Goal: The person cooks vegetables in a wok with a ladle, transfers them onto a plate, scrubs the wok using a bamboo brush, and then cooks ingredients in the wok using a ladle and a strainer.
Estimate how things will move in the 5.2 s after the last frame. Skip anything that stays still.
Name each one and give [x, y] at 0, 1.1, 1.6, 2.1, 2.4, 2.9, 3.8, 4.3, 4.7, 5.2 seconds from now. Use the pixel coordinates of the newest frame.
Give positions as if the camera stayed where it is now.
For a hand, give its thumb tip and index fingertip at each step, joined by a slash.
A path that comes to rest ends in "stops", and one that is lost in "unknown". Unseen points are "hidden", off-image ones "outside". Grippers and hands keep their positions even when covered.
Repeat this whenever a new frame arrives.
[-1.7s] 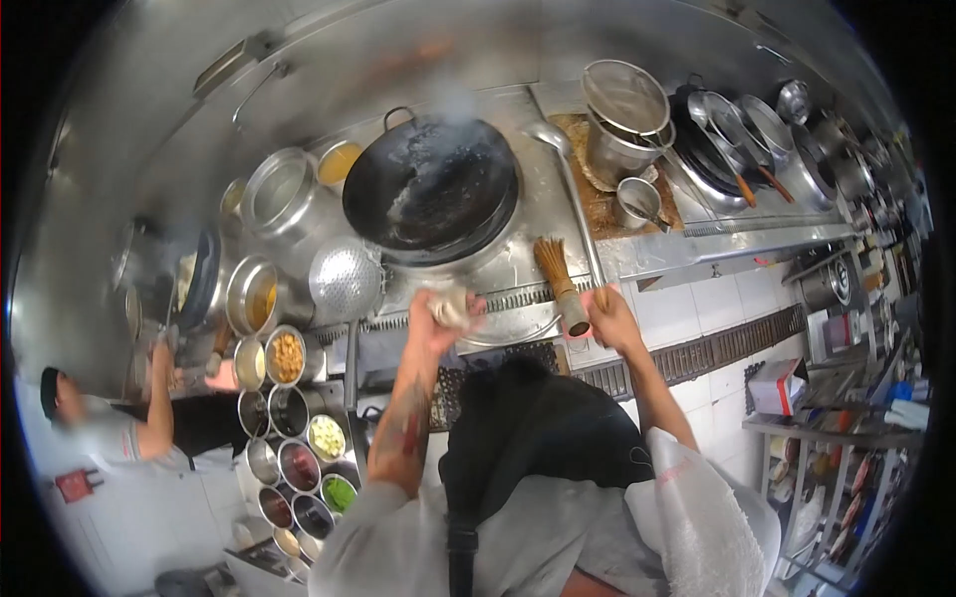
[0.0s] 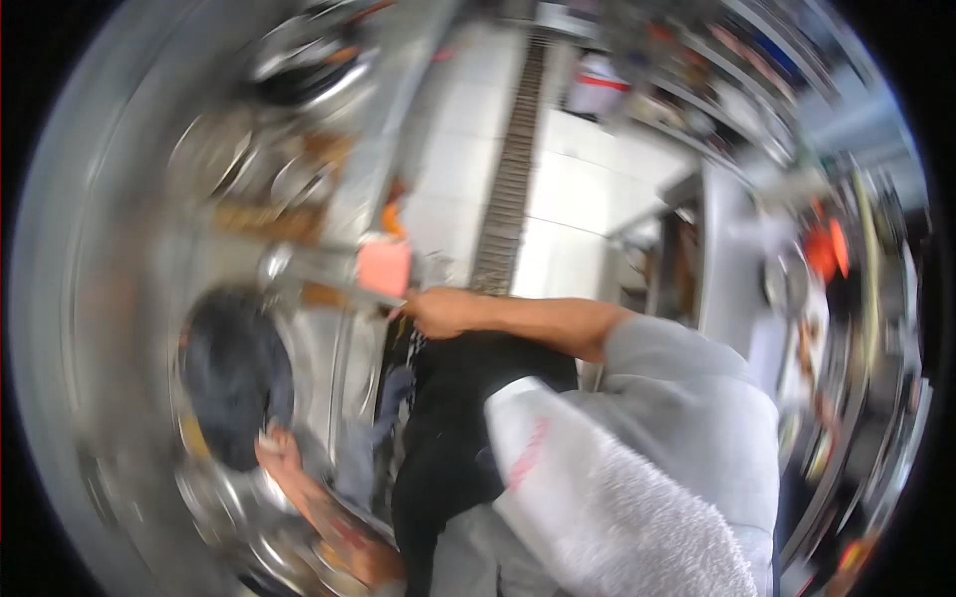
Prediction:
long steel ladle with wooden grip: [329, 288] [333, 279] [358, 263] stops
bamboo wok brush: [335, 297] [335, 297] [178, 359] [172, 319] [222, 383] [184, 331] [193, 326] [170, 315] [181, 311] [332, 313]
black wok: [236, 376] [228, 379] [228, 379] [226, 383] [224, 380] [225, 381] [224, 383] [224, 380] [223, 382] [251, 336]
crumpled off-white cloth: [269, 442] [344, 466] stops
left hand: [261, 428]/[266, 422] [335, 461]/[345, 467] [279, 445]/[259, 458] [248, 389]/[258, 403] [248, 390]/[258, 405] [250, 394]/[258, 409] [247, 395]/[256, 412] [250, 393]/[259, 412] [254, 392]/[259, 412] [389, 422]/[378, 413]
right hand: [425, 321]/[410, 309] [350, 315]/[351, 303] [191, 423]/[164, 390] [175, 349]/[184, 328] [211, 392]/[215, 380] [181, 351]/[182, 340] [195, 339]/[195, 334] [168, 327]/[171, 318] [184, 321]/[186, 309] [337, 327]/[334, 311]

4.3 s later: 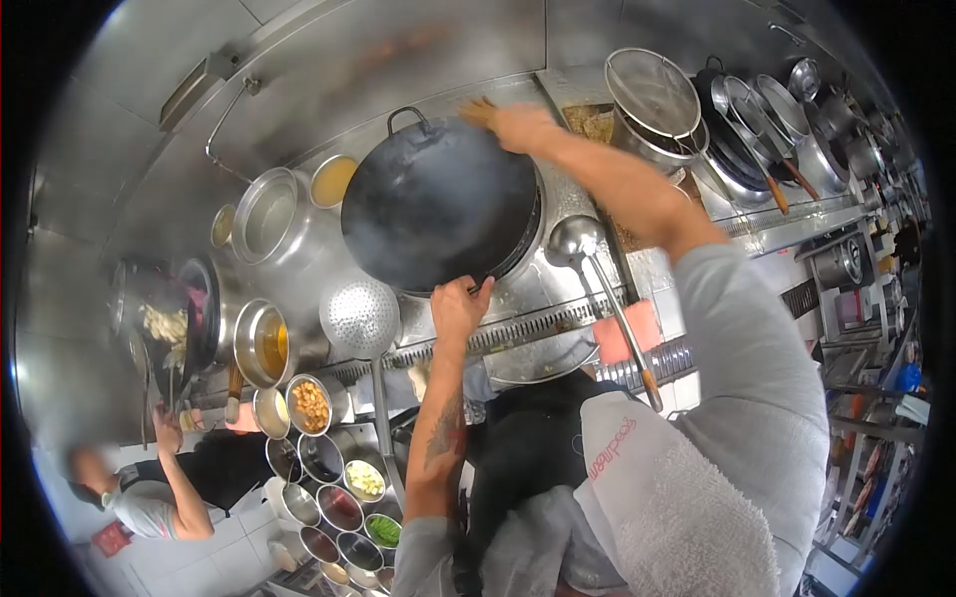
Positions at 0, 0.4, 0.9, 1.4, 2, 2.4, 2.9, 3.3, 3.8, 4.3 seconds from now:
bamboo wok brush: [487, 116] [501, 130] [587, 311] [598, 309] stops
left hand: [492, 276]/[473, 293] [501, 285]/[476, 296] [561, 444]/[559, 428] [597, 392]/[589, 366] [545, 441]/[546, 424] [541, 429]/[540, 414] [556, 438]/[555, 425] [595, 466]/[596, 455] [713, 583]/[727, 575] outside
right hand: [495, 130]/[501, 127] [515, 151]/[523, 145] [599, 337]/[605, 323] [618, 487]/[623, 481] [573, 487]/[578, 485] [536, 437]/[540, 435] [629, 522]/[656, 529] outside outside outside

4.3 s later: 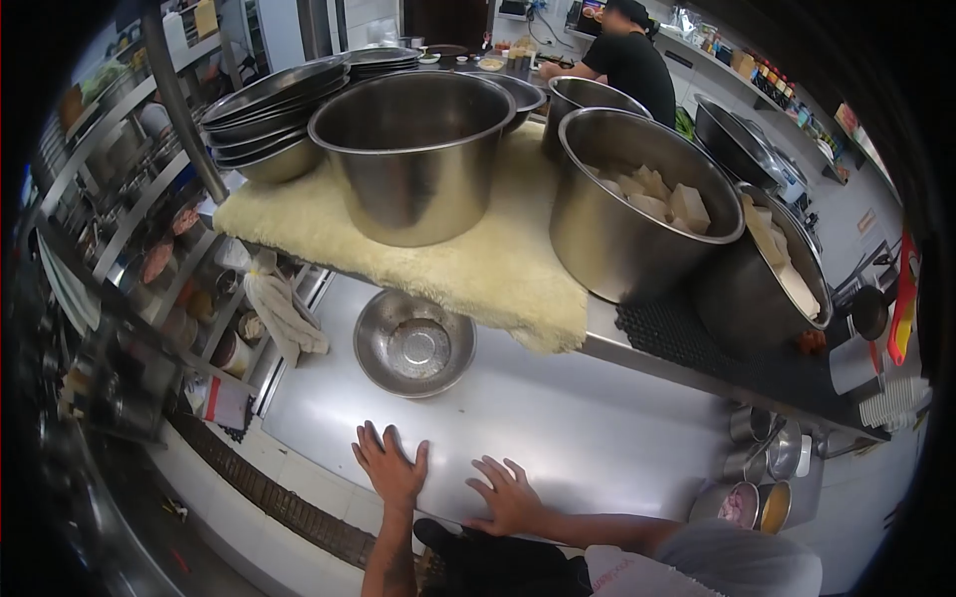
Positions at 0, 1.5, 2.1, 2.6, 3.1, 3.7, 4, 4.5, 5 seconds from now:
right hand: [471, 516]/[474, 478] [423, 532]/[414, 513] outside unknown

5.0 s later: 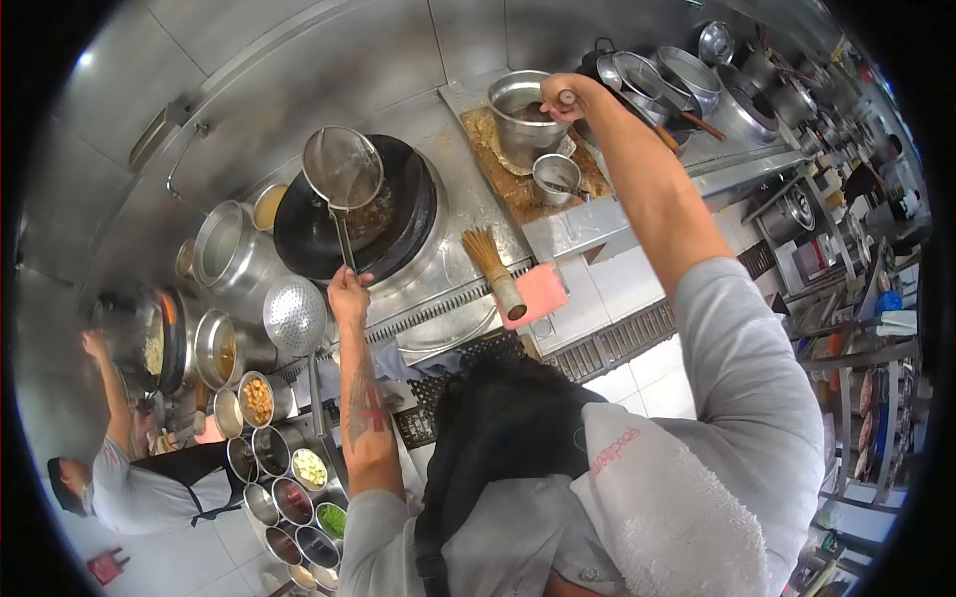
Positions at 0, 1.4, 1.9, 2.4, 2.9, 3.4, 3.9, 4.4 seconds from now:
long steel ladle with wooden grip: [550, 104] [450, 150] [538, 103] [554, 104] [421, 128] [522, 101] [537, 94] [531, 89]
fine mesh strainer: [342, 167] [320, 191] [345, 158] [335, 181] [318, 192] [318, 192] [343, 167] [321, 201]
left hand: [351, 265]/[354, 262] [323, 281]/[328, 278] [348, 264]/[355, 258] [343, 279]/[351, 276] [337, 278]/[343, 276] [320, 287]/[324, 280] [344, 273]/[350, 266] [339, 291]/[345, 286]
right hand: [542, 95]/[541, 99] [472, 177]/[467, 170] [529, 78]/[527, 92] [570, 81]/[568, 82] [437, 111]/[434, 107] [527, 118]/[530, 125] [532, 69]/[527, 82] [552, 66]/[547, 67]

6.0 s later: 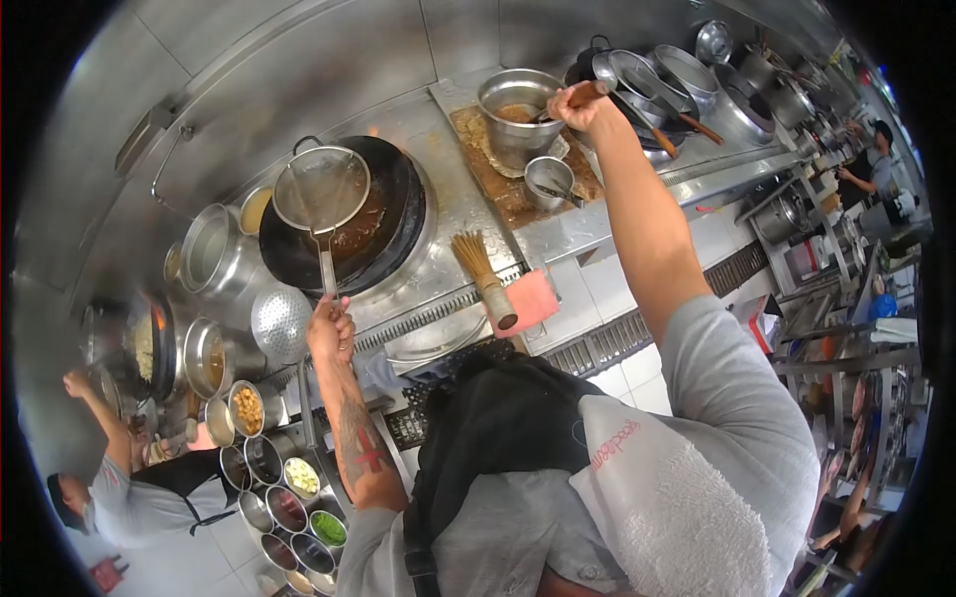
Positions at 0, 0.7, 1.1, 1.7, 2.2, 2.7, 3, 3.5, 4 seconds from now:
long steel ladle with wooden grip: [550, 109] [344, 188] [474, 115] [533, 100] [521, 84] [328, 230] [464, 254] [538, 284] [538, 284]
fine mesh strainer: [321, 188] [303, 198] [289, 209] [312, 189] [315, 203] [303, 212] [257, 203] [443, 94] [533, 76]
left hand: [328, 295]/[334, 289] [312, 300]/[320, 296] [306, 308]/[310, 304] [324, 296]/[330, 288] [323, 308]/[332, 303] [299, 309]/[305, 303] [264, 307]/[270, 299] [416, 133]/[411, 133] [574, 155]/[588, 164]
right hand: [567, 82]/[557, 88] [395, 144]/[390, 147] [497, 122]/[498, 125] [531, 72]/[524, 87] [552, 53]/[550, 56] [371, 197]/[367, 201] [502, 297]/[506, 294] [579, 324]/[578, 307] [620, 389]/[627, 376]

